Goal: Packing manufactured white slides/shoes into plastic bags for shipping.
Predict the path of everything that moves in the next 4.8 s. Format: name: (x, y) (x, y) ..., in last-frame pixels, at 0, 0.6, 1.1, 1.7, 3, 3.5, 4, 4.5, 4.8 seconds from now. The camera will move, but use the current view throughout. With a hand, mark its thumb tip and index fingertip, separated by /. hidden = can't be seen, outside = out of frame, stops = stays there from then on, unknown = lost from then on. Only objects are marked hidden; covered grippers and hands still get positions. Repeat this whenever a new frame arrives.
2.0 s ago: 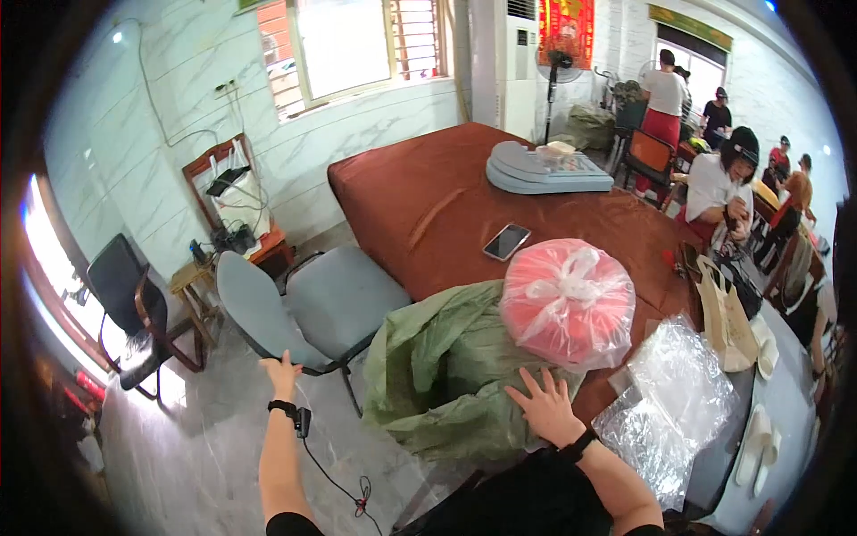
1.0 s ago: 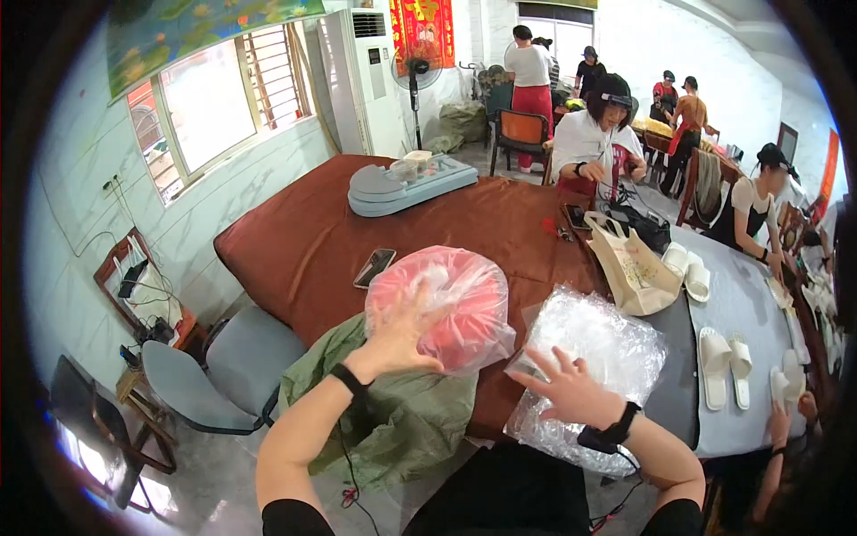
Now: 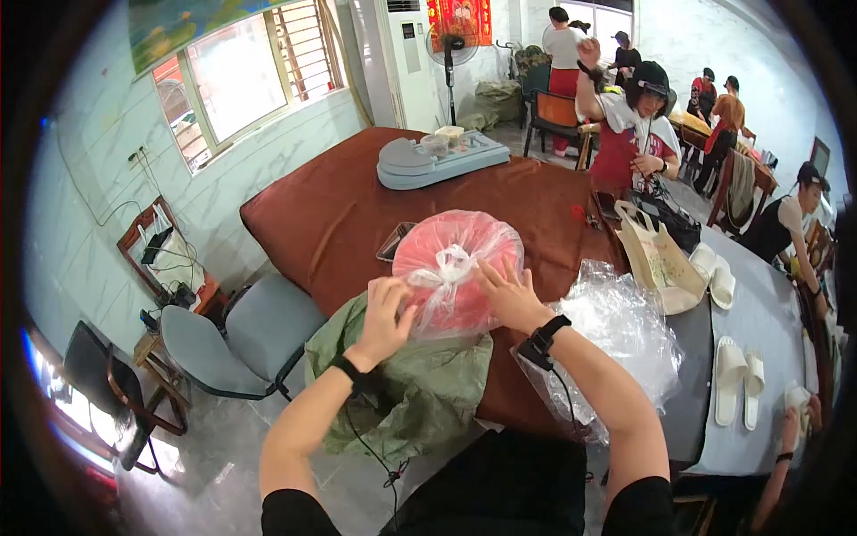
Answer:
green woven sack: (399, 386) (390, 375) (357, 399) (402, 383) (393, 365) stops
cream tote bag: (662, 265) (662, 265) (662, 265) (662, 265) (610, 204) (509, 181) (502, 198) stops
stack of clear plastic bags: (603, 348) (603, 348) (603, 348) (603, 348) (607, 357) (612, 352) (609, 361) (608, 333) (613, 318)
left hand: (420, 312)/(412, 292) (325, 345)/(330, 328) (297, 421)/(302, 417) (422, 419)/(423, 407) (573, 355)/(562, 320) (565, 357)/(555, 322) (567, 349)/(557, 316) (570, 326)/(558, 297) (560, 304)/(552, 263)
right hand: (498, 303)/(477, 270) (486, 421)/(487, 414) (430, 465)/(424, 454) (663, 350)/(670, 328) (613, 220)/(605, 214) (514, 204)/(506, 189) (611, 267)/(605, 236) (621, 370)/(656, 332) (665, 319)/(664, 315)

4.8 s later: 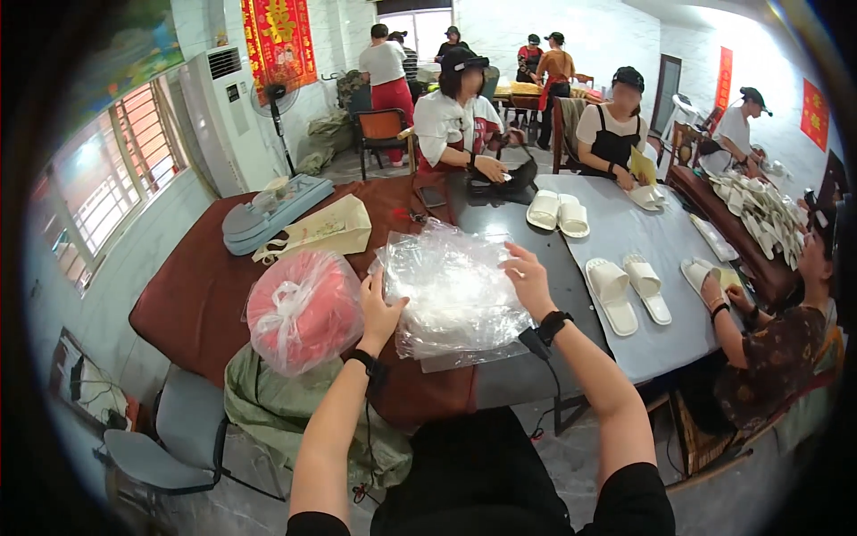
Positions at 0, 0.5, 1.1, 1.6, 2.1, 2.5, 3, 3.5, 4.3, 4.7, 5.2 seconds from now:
stack of clear plastic bags: (453, 292) (470, 286) stops
thin bunch of clear plastic bags: hidden (472, 356) (459, 330) (463, 322) (506, 327) (512, 331) (518, 353) (531, 363) (527, 366) (522, 364) (518, 369)
left hand: (403, 301)/(378, 268) (414, 378)/(410, 373) (385, 334)/(383, 341) (332, 323)/(342, 323) (432, 314)/(426, 309) (391, 285)/(398, 281) (501, 370)/(516, 354) (483, 387)/(506, 384) (466, 404)/(485, 405) (467, 394)/(484, 398) (456, 404)/(475, 401)
right hand: (506, 272)/(503, 268) (543, 370)/(538, 372) (533, 293)/(534, 291) (586, 323)/(585, 316) (590, 376)/(580, 380) (574, 399)/(561, 395) (567, 404)/(554, 394) (588, 317)/(582, 288) (618, 320)/(624, 310) (606, 315)/(600, 307) (557, 293)/(556, 278)

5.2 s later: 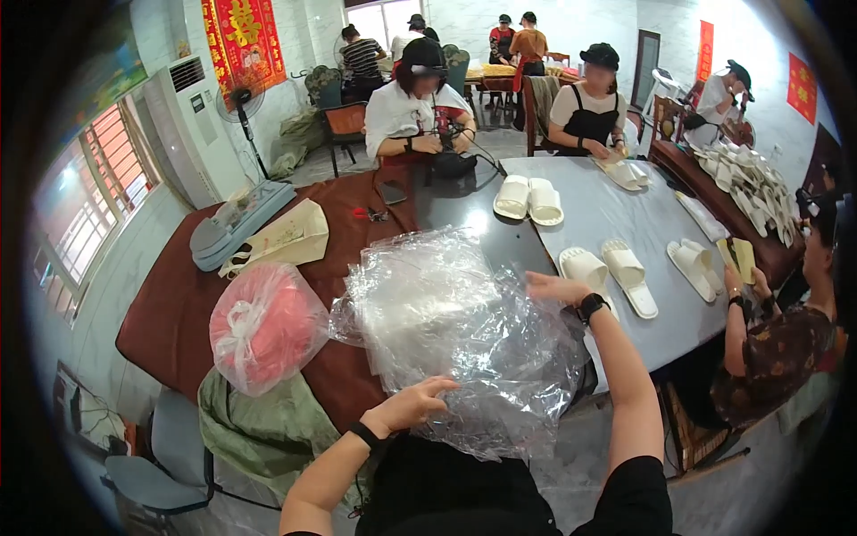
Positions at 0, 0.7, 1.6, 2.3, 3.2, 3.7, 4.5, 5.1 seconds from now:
thin bunch of clear plastic bags: (489, 375) (393, 375) (333, 369) (377, 366) (327, 373) (318, 291) (410, 365) (411, 387)
clear plastic bag: hidden hidden (503, 339) (579, 311) (473, 407) (511, 385) (560, 350) (527, 299)
left hand: (425, 415)/(442, 412) (407, 437)/(393, 390) (307, 395)/(299, 357) (360, 390)/(358, 347) (303, 388)/(297, 367) (272, 332)/(270, 316) (344, 357)/(343, 328) (360, 373)/(357, 350)
right hand: (529, 291)/(529, 273) (454, 379)/(443, 362) (527, 313)/(539, 264) (567, 298)/(540, 277) (449, 375)/(439, 319) (511, 341)/(515, 320) (575, 281)/(559, 263) (391, 342)/(368, 311)

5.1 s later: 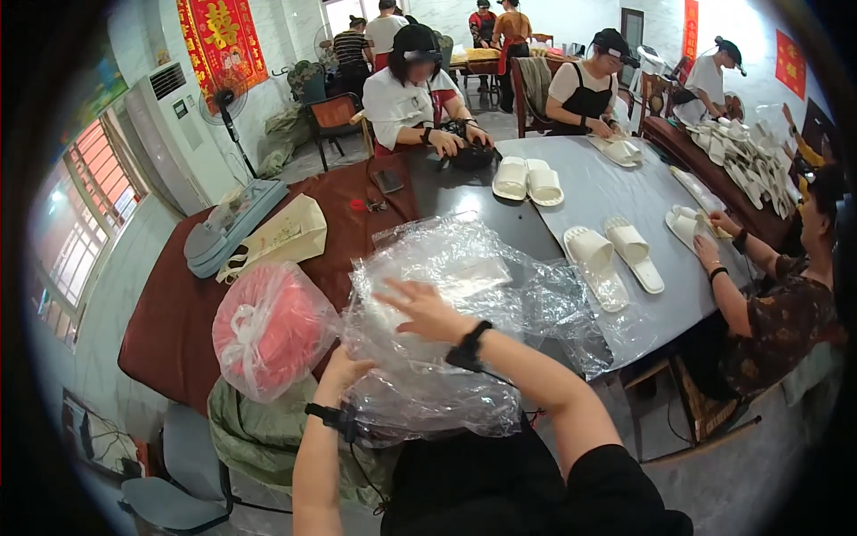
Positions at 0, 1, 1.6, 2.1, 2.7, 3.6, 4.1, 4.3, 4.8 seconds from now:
thin bunch of clear plastic bags: (428, 375) (445, 346) (444, 349) (460, 356) (456, 344) (448, 344) stops
left hand: (374, 364)/(369, 341) (393, 346)/(376, 324) (412, 383)/(416, 363) (407, 367)/(392, 346) (404, 363)/(371, 340) (403, 361)/(393, 351) (392, 365)/(385, 354) (398, 372)/(383, 354) (393, 364)/(388, 359)
right hand: (405, 330)/(380, 300) (468, 341)/(459, 335) (477, 351)/(465, 304) (495, 350)/(478, 298) (494, 339)/(483, 295) (487, 358)/(479, 306) (491, 355)/(481, 303) (494, 348)/(481, 296) (488, 321)/(482, 288)

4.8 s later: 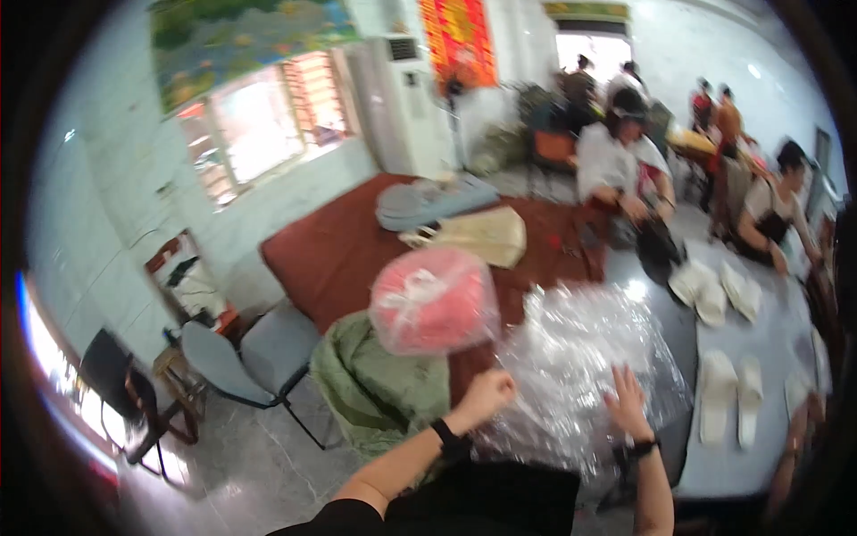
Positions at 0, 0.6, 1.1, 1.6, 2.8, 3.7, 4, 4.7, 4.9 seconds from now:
thin bunch of clear plastic bags: (560, 402) (553, 401) (553, 401) (570, 395) (545, 409) (578, 397) (574, 394) (558, 408) (572, 412)
left hand: (512, 390)/(511, 384) (388, 323)/(321, 267) (197, 177)/(128, 157) (522, 415)/(511, 401) (517, 385)/(524, 401) (551, 364)/(553, 337) (534, 359)/(536, 336) (521, 439)/(549, 393) (505, 473)/(545, 433)
right hand: (606, 399)/(618, 368) (604, 403)/(616, 373) (603, 397)/(611, 371) (606, 401)/(615, 368) (563, 459)/(569, 413) (574, 468)/(580, 418) (574, 466)/(574, 418) (570, 466)/(569, 423) (569, 472)/(568, 427)

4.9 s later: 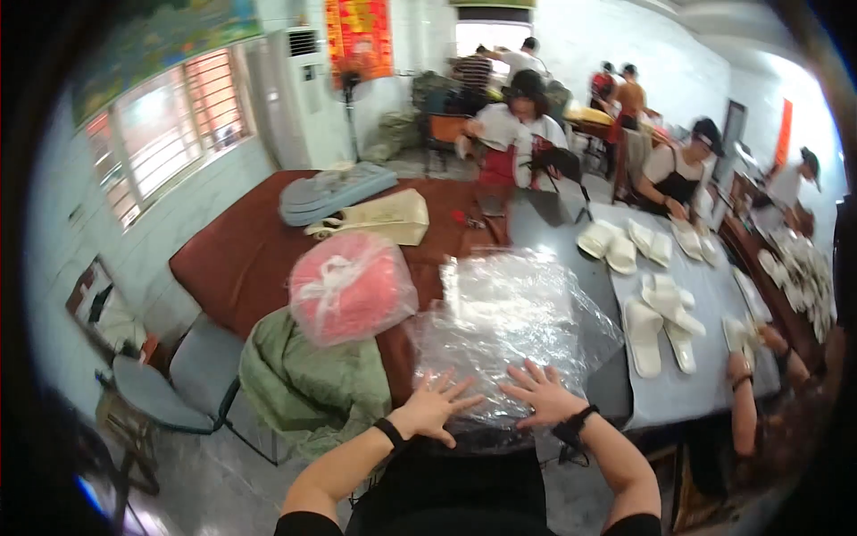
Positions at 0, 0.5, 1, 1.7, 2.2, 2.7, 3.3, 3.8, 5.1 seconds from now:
thin bunch of clear plastic bags: (493, 373) (476, 381) (492, 373) (484, 365) (475, 337) (486, 364) (487, 364) (493, 368) (498, 348)
left hand: (449, 444)/(473, 397) (400, 378)/(395, 380) (452, 350)/(439, 354) (438, 376)/(420, 341) (425, 370)/(422, 348) (429, 367)/(416, 334) (430, 362)/(422, 339) (451, 347)/(404, 319) (407, 372)/(415, 368)
right hand: (510, 428)/(493, 386) (498, 399)/(482, 354) (498, 409)/(483, 357) (523, 336)/(521, 311) (577, 321)/(588, 310) (646, 281)/(641, 269) (516, 412)/(509, 409) (506, 414)/(501, 405) (510, 409)/(500, 395)

